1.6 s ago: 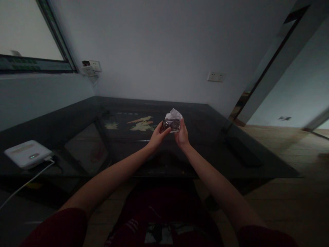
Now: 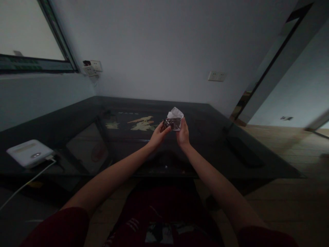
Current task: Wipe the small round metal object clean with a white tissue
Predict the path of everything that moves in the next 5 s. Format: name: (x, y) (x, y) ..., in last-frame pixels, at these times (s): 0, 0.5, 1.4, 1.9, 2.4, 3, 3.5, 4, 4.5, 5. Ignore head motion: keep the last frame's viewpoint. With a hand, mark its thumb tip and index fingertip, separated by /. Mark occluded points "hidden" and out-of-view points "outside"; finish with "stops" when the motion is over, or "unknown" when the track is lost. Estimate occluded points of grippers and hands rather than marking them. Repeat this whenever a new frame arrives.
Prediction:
left hand: (171, 127)/(171, 121) (171, 127)/(169, 119) (172, 128)/(171, 121) (168, 124)/(169, 121) (170, 126)/(170, 122) (169, 125)/(169, 119) (170, 126)/(170, 122) (169, 124)/(168, 119) (164, 120)/(169, 121) (163, 120)/(163, 120)
right hand: (183, 120)/(178, 114) (177, 121)/(173, 114) (179, 120)/(174, 117) (173, 123)/(173, 113) unknown

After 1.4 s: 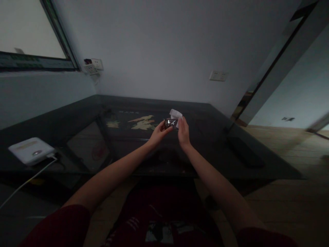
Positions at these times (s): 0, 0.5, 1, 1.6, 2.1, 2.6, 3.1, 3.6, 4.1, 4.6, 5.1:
left hand: (173, 128)/(172, 120) (169, 123)/(170, 120) (171, 125)/(171, 122) (170, 124)/(170, 118) (171, 125)/(171, 121) (170, 124)/(169, 118) (166, 119)/(170, 120) (164, 119)/(164, 119) (163, 119)/(166, 120) (171, 125)/(170, 122) (170, 124)/(169, 122)
right hand: (180, 119)/(175, 117) (174, 123)/(175, 112) unknown

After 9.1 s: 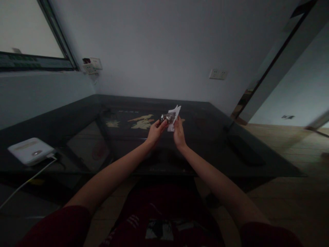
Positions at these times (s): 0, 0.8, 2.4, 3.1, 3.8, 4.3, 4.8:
left hand: (167, 121)/(168, 119) (169, 123)/(170, 120) (168, 122)/(169, 119) (169, 123)/(170, 120) (168, 121)/(168, 120) (166, 121)/(165, 123) (160, 119)/(163, 122)

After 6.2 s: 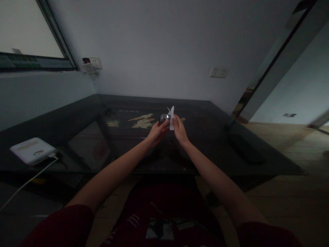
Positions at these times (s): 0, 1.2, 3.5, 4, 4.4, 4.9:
white tissue: (171, 117) (175, 114) hidden (173, 112) stops
right hand: (174, 118)/(171, 114) (181, 116)/(175, 113) unknown

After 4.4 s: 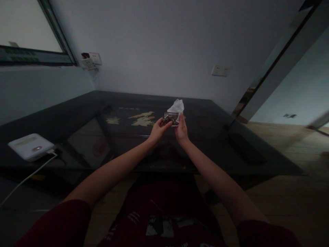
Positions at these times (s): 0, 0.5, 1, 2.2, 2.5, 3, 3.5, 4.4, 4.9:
small shiny metal object: (171, 119) (167, 116) (166, 116) (171, 118) (167, 118) (169, 117) (164, 115) (158, 122) hidden
white tissue: (176, 108) (176, 109) (173, 111) (177, 110) (176, 111) (177, 109) (172, 110) (163, 114) (158, 115)
left hand: (172, 122)/(170, 119) (171, 120)/(169, 116) (169, 119)/(168, 117) (171, 121)/(170, 118) (171, 122)/(170, 118) (168, 119)/(169, 117) (159, 112)/(163, 113) (152, 112)/(161, 115) (159, 118)/(164, 116)
right hand: (180, 116)/(176, 109) (174, 118)/(175, 107) (176, 117)/(173, 108) (181, 117)/(177, 110) (176, 118)/(177, 108) (181, 115)/(175, 110) (173, 118)/(169, 112) (166, 123)/(161, 113) (161, 125)/(155, 114)

